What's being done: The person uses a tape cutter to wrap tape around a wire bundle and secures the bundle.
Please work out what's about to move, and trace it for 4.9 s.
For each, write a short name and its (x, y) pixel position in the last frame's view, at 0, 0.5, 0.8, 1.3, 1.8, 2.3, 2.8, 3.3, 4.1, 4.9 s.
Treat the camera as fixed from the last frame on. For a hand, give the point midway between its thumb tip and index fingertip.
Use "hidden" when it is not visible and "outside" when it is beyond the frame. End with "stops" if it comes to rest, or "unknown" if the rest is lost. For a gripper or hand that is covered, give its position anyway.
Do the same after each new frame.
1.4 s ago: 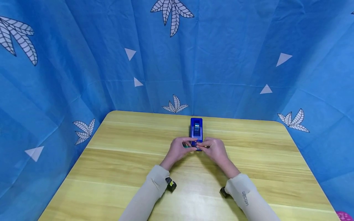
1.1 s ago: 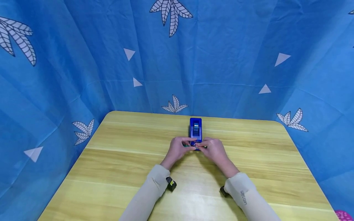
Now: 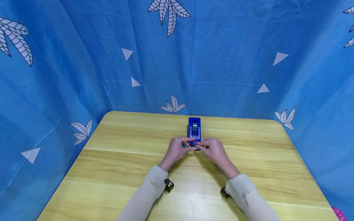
left hand: (196, 143) (196, 143) (196, 143) (196, 143) (196, 143) (196, 142) (196, 143) (196, 143) (190, 144) (188, 151)

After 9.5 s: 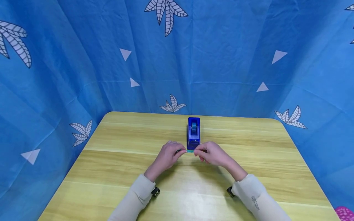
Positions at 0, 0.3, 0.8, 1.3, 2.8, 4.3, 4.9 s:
right hand: (196, 154) (196, 153) (195, 154) (194, 154) (202, 156) (204, 157) (205, 160)

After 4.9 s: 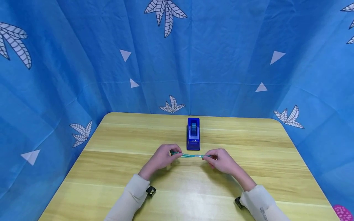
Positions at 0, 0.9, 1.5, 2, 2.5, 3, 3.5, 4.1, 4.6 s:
left hand: (183, 154) (182, 156) (182, 156) (182, 157) (181, 159) (178, 160) (176, 161) (177, 159) (174, 150)
right hand: (204, 159) (204, 160) (203, 160) (204, 162) (205, 162) (208, 165) (210, 165) (210, 165) (212, 161)

